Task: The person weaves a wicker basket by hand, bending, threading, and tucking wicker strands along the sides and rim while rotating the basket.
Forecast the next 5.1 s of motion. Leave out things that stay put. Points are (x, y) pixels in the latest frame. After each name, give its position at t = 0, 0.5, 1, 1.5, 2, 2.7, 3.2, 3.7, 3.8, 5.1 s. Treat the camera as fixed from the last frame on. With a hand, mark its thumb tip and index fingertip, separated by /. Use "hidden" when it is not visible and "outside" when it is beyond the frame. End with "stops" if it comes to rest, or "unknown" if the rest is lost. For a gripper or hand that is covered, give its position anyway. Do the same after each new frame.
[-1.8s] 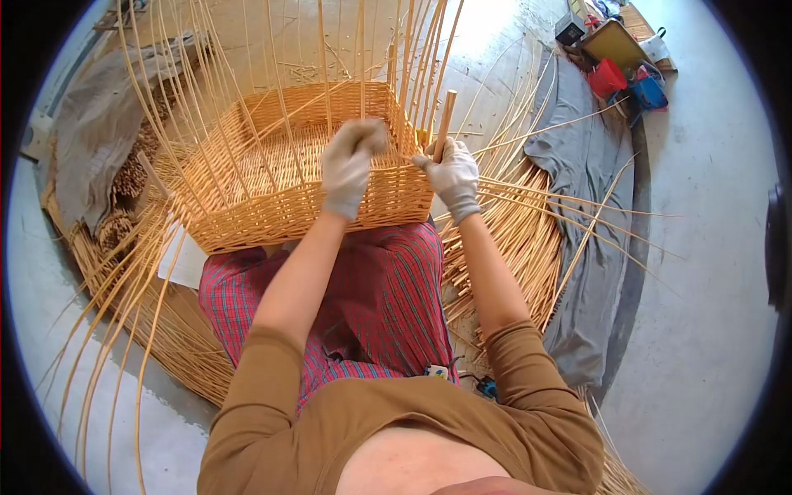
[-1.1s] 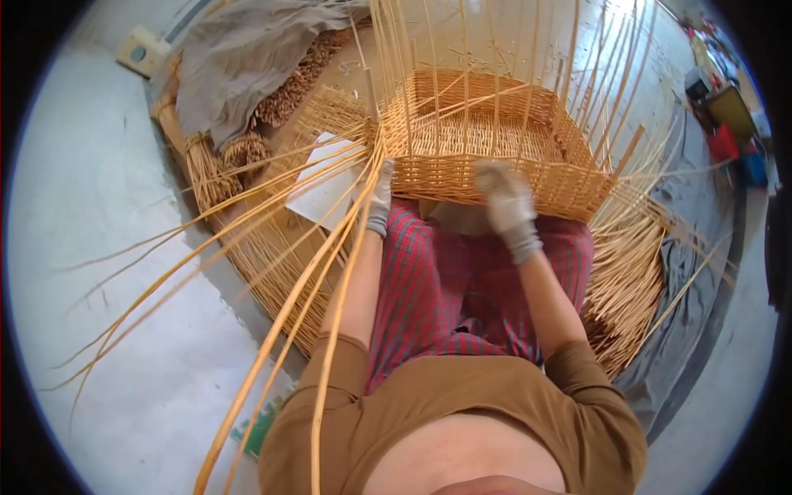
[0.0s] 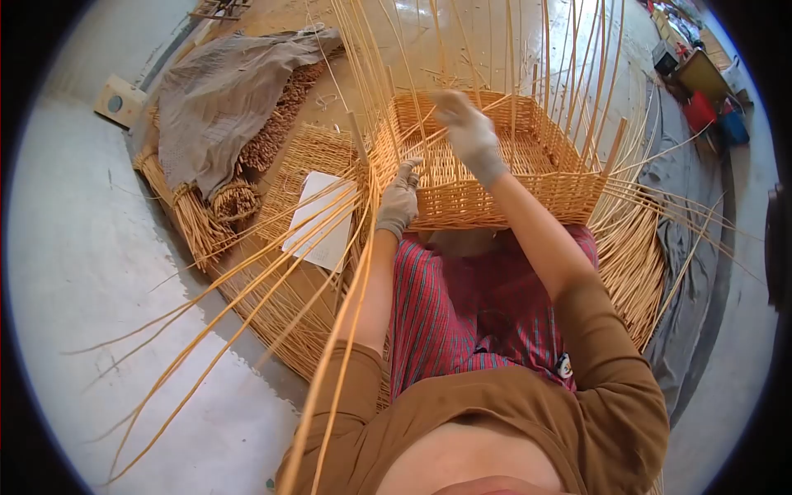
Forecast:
rectangular wicker basket: (489, 161) (478, 163) (478, 165) (483, 167) (501, 169) (505, 167) (479, 168) (483, 166) (483, 166) (481, 159)
long wicker strand: (427, 141) (489, 179) (466, 144) (550, 181) (575, 180) (594, 175) hidden hidden hidden hidden
long wicker strand: hidden hidden hidden hidden hidden hidden hidden (352, 377) (396, 265) (449, 182)
left hand: (414, 175)/(420, 163) (434, 175)/(430, 188) (465, 167)/(459, 183) (504, 162)/(493, 162) (527, 151)/(503, 154) (545, 202)/(563, 173) (376, 229)/(373, 227) (368, 216)/(358, 201) (383, 196)/(374, 178) (386, 184)/(382, 180)
right hand: (437, 115)/(438, 93) (518, 167)/(513, 160) (488, 127)/(491, 109) (566, 184)/(570, 179) (594, 179)/(592, 167) (620, 133)/(634, 110) (562, 190)/(568, 160) (374, 352)/(375, 334) (394, 341)/(397, 330) (444, 191)/(424, 185)

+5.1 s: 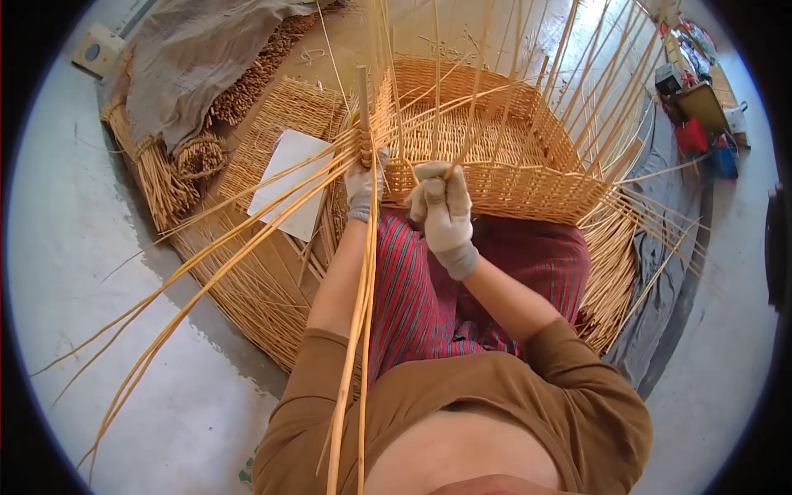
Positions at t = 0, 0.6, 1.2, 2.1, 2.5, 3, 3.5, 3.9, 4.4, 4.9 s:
rectangular wicker basket: (485, 142) (478, 141) (480, 143) (480, 149) (482, 149) (486, 148) (486, 150) (505, 153) (504, 158) (497, 163)
long wicker strand: (455, 163) (474, 124) (535, 152) (609, 170) (626, 188) (607, 189) (625, 188) hidden hidden hidden
long wicker strand: hidden hidden hidden hidden hidden hidden hidden hidden (405, 106) (427, 96)
left hand: (379, 154)/(373, 149) (446, 153)/(439, 165) (492, 154)/(480, 151) (564, 195)/(589, 170) (559, 197)/(585, 172) (570, 198)/(579, 181) (558, 194)/(588, 173) (408, 194)/(409, 179) (371, 188)/(370, 158) (369, 182)/(361, 156)
right hand: (459, 175)/(435, 164) (505, 112)/(513, 86) (555, 109)/(557, 95) (641, 122)/(662, 102) (647, 160)/(647, 157) (609, 204)/(611, 189) (660, 122)/(657, 105) (450, 149)/(453, 122) (407, 90)/(410, 84) (434, 82)/(422, 74)

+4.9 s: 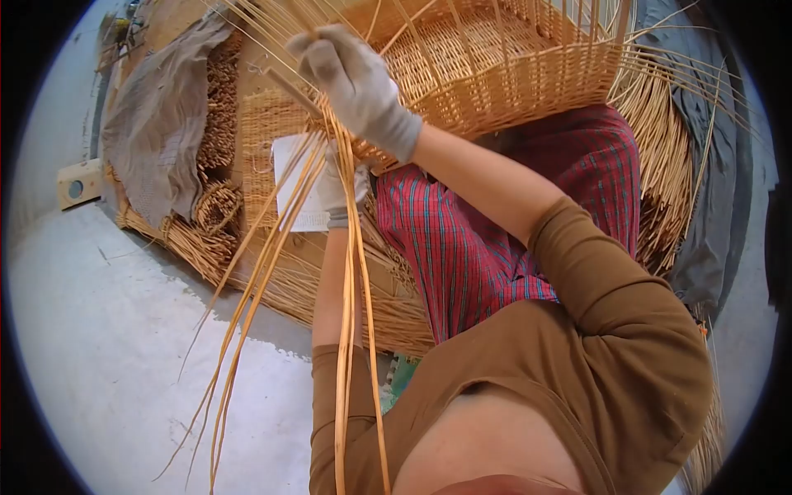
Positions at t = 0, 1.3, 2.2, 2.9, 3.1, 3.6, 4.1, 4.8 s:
rectangular wicker basket: (476, 72) (452, 57) (451, 61) (471, 72) (500, 70) stops
long wicker strand: (316, 68) (507, 54) (529, 66) (580, 64) (643, 73) (694, 92) (679, 82) (651, 70)
left hand: (357, 157)/(334, 138) (394, 90)/(398, 108) (445, 73)/(436, 86) (501, 64)/(486, 77) (500, 70)/(482, 69) (676, 94)/(669, 87) (660, 69)/(656, 76) (542, 211)/(541, 204)
right hand: (304, 54)/(299, 49) (502, 62)/(488, 59) (558, 58)/(550, 42) (603, 72)/(605, 54) (626, 71)/(624, 52) (726, 110)/(717, 86) (704, 99)/(698, 79) (670, 66)/(658, 56)

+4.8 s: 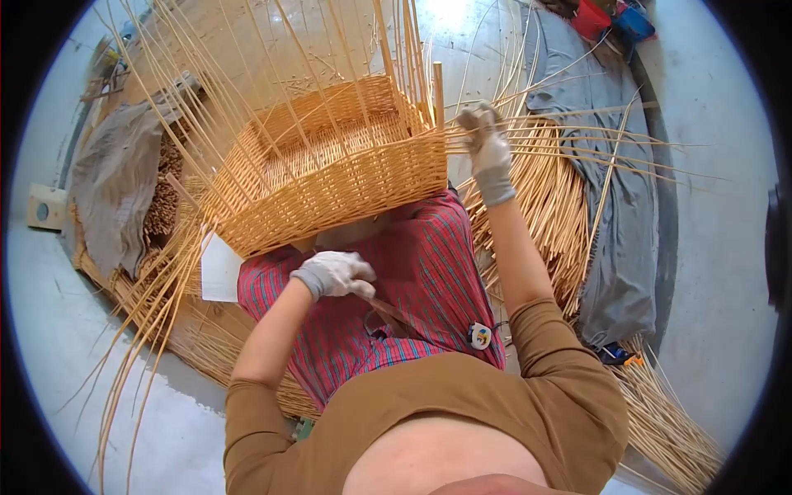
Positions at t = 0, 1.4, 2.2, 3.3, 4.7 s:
rectangular wicker basket: (329, 163) (317, 168) (317, 166) (301, 172) (325, 153)
long wicker strand: (470, 126) (423, 136) (436, 132) hidden hidden
long wicker strand: hidden hidden hidden (180, 287) (235, 185)
left hand: (367, 275)/(370, 269) (375, 159)/(375, 138) (382, 140)/(370, 131) (206, 243)/(206, 242) (259, 215)/(261, 216)
right hand: (490, 114)/(480, 109) (386, 208)/(374, 208) (443, 135)/(448, 132) (315, 223)/(305, 206) (192, 153)/(184, 149)

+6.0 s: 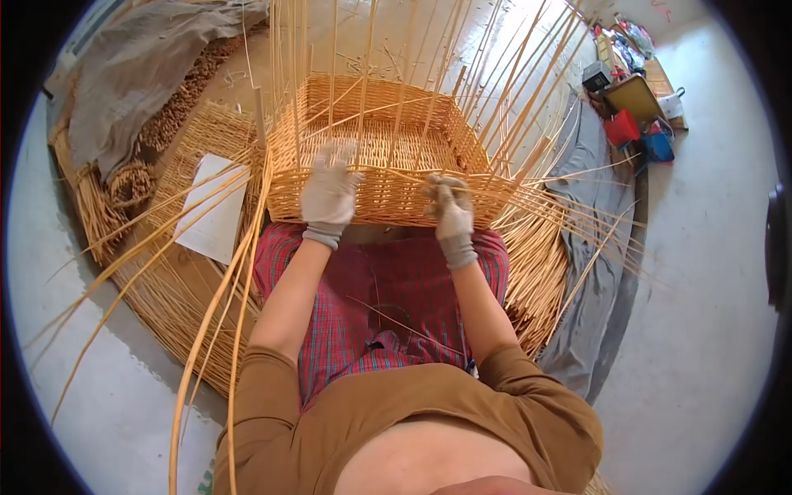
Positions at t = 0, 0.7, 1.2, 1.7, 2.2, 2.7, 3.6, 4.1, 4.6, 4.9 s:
long wicker strand: (427, 177) (462, 158) (521, 173) (511, 181) hidden hidden hidden hidden hidden hidden
long wicker strand: hidden hidden hidden hidden hidden hidden (204, 314) (340, 164) (323, 131) (413, 113)
left hand: (358, 173)/(349, 140) (435, 194)/(453, 156) (477, 192)/(498, 169) (480, 184)/(481, 171) (530, 139)/(539, 130) (554, 125)/(554, 114) (259, 193)/(250, 179) (282, 211)/(277, 200) (319, 157)/(311, 163) (319, 158)/(317, 159)
right hand: (447, 177)/(451, 164) (481, 123)/(489, 101) (546, 139)/(567, 124) (518, 164)/(525, 152) (506, 173)/(517, 175) (504, 170)/(514, 171) (232, 273)/(201, 264) (377, 137)/(382, 129) (324, 100)/(326, 50) (395, 141)/(396, 133)

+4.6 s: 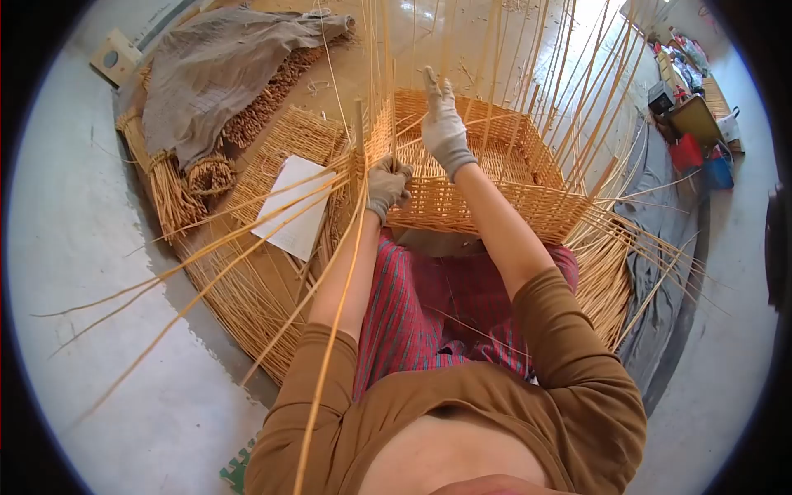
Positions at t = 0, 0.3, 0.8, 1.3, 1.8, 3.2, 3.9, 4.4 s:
rectangular wicker basket: (473, 167) (466, 168) (467, 170) (466, 165) (479, 168) (487, 254) (485, 245) (484, 240)
long wicker strand: (417, 142) (499, 133) (482, 177) (473, 144) (509, 145) (533, 257) (541, 231) (576, 239)
left hand: (410, 166)/(403, 171) (411, 168)/(409, 168) (414, 151)/(407, 162) (460, 170)/(443, 180) (454, 157)/(445, 170) (446, 252)/(431, 213) (490, 270)/(511, 232) (537, 271)/(563, 244)
right hand: (418, 114)/(420, 68) (484, 157)/(485, 149) (493, 173)/(493, 168) (479, 117)/(484, 89) (466, 168)/(480, 144) (493, 294)/(489, 280) (568, 179)/(590, 150) (593, 208)/(603, 185)

